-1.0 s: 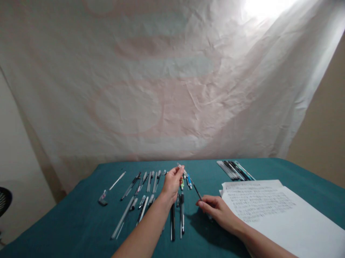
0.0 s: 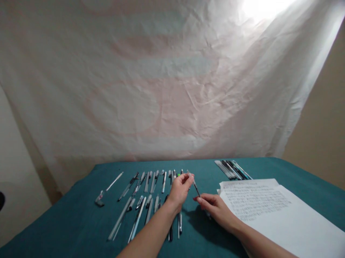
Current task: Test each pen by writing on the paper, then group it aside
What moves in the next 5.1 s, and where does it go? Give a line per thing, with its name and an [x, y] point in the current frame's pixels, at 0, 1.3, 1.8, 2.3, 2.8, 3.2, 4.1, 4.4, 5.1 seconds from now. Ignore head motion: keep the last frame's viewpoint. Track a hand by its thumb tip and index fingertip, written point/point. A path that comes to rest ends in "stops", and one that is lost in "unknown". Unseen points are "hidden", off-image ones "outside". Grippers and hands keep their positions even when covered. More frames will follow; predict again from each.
translucent pen front section: [190, 175] [191, 180] [190, 179] [191, 180] [191, 180] [191, 180] [192, 183] stops
right hand: [199, 199]/[199, 209] [201, 195]/[200, 204] [201, 195]/[200, 196] [203, 191]/[200, 199] [202, 194]/[202, 194] [203, 192]/[202, 201] [204, 191]/[202, 202] [202, 194]/[202, 196] [202, 192]/[201, 196]

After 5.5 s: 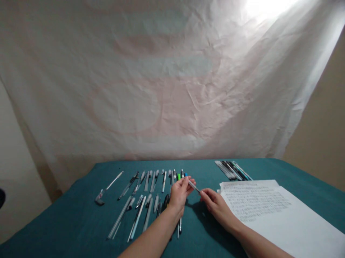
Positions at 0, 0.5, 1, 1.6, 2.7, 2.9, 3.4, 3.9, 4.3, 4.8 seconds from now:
clear pen with black ink: [198, 191] [199, 191] [200, 191] [199, 192] [195, 191] [194, 192] [200, 193] [233, 178] [268, 196] [284, 210]
left hand: [189, 178]/[191, 178] [189, 177]/[192, 177] [190, 178]/[194, 178] [190, 178]/[194, 179] [185, 177]/[185, 175] [186, 178]/[187, 175] [193, 181]/[194, 179] [225, 212]/[229, 203] [241, 245]/[249, 231] [242, 245]/[249, 232]
right hand: [201, 194]/[200, 197] [203, 192]/[201, 200] [201, 194]/[201, 204] [201, 195]/[202, 203] [204, 200]/[195, 188] [201, 203]/[194, 191] [201, 205]/[197, 190] [219, 175]/[215, 173] [252, 193]/[247, 194] [263, 207]/[266, 214]

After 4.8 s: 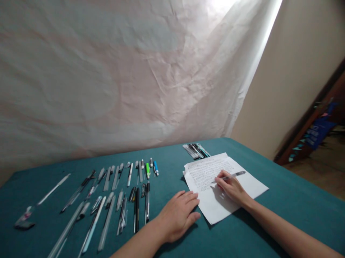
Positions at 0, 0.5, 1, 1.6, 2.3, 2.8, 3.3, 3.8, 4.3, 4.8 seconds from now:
clear pen with black ink: [230, 177] [228, 179] [228, 178] [229, 178] [229, 178] [230, 177] [212, 197] [182, 192] [173, 184] [182, 151]
right hand: [216, 179]/[219, 183] [217, 180]/[220, 185] [217, 180]/[220, 185] [217, 180]/[221, 185] [217, 179]/[220, 185] [218, 179]/[221, 184] [204, 186]/[200, 183] [182, 180]/[183, 180] [179, 177]/[179, 178] [181, 149]/[184, 151]

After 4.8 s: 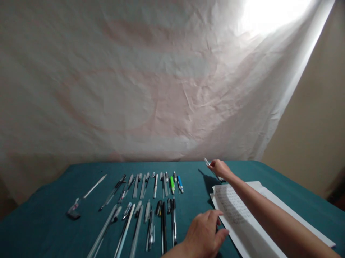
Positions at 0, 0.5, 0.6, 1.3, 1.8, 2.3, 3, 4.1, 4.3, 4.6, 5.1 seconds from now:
short blue pen: [180, 183] [180, 183] [180, 183] [181, 180] [191, 185] [197, 189] [202, 193] [196, 191] stops
thin dark ink refill: hidden hidden hidden hidden [187, 182] [192, 185] [206, 169] [189, 177] [188, 177] [188, 176] [192, 175]
left hand: [226, 235]/[224, 216] [224, 231]/[223, 218] [223, 231]/[223, 217] [201, 201]/[203, 199] [197, 202]/[194, 194] [199, 198]/[195, 190] [205, 201]/[205, 196] [198, 199]/[197, 194] [198, 199]/[197, 194] [198, 200]/[196, 193] [200, 200]/[200, 197]
right hand: [208, 166]/[211, 169] [209, 169]/[211, 168] [206, 168]/[209, 167] [183, 185]/[182, 176] [191, 190]/[192, 191] [194, 196]/[193, 197] [204, 176]/[204, 177] [178, 176]/[178, 177] [176, 177]/[178, 179] [178, 181]/[181, 182] [190, 159]/[187, 158]

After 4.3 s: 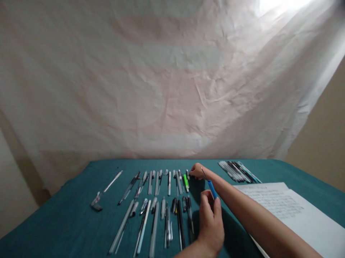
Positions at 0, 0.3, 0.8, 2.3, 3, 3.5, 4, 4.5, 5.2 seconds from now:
short blue pen: [212, 190] [212, 189] [216, 191] [218, 192] [214, 190] [231, 198] [244, 201] [250, 200] [246, 199]
thin dark ink refill: [205, 176] [205, 174] [209, 174] [211, 175] [207, 175] [224, 178] [233, 181] hidden hidden
short pen tip with dark grip: [188, 175] [188, 175] [188, 175] [188, 175] [189, 175] [236, 159] [244, 163] [237, 177] [239, 179]
left hand: [218, 199]/[215, 193] [218, 199]/[214, 193] [219, 200]/[219, 197] [221, 202]/[220, 197] [218, 200]/[215, 193] [229, 206]/[229, 201] [236, 209]/[235, 204] [237, 208]/[235, 203] [233, 206]/[232, 199]
right hand: [190, 174]/[191, 176] [192, 178]/[195, 180] [208, 157]/[203, 156] [208, 164]/[205, 166] [191, 176]/[194, 179] [235, 160]/[233, 160] [249, 162]/[240, 159] [239, 180]/[235, 178] [239, 180]/[240, 180]

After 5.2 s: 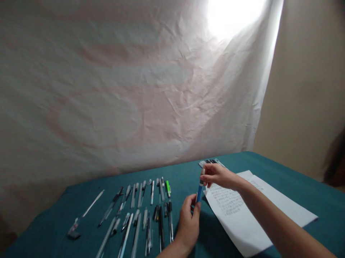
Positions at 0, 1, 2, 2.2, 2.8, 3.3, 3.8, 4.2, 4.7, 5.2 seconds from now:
left hand: [200, 202]/[201, 196] [198, 202]/[201, 197] [203, 203]/[208, 201] [201, 202]/[205, 199] [204, 204]/[205, 199] [204, 204]/[205, 199] [203, 203]/[203, 197] [202, 203]/[203, 198] [202, 203]/[202, 198] [200, 202]/[200, 199]
right hand: [200, 178]/[203, 178] [202, 176]/[202, 179] [206, 172]/[201, 175] [204, 172]/[200, 176] [199, 174]/[205, 180] [199, 175]/[203, 180] [200, 172]/[202, 177] [200, 172]/[200, 176] [198, 173]/[199, 178] [198, 175]/[200, 179]

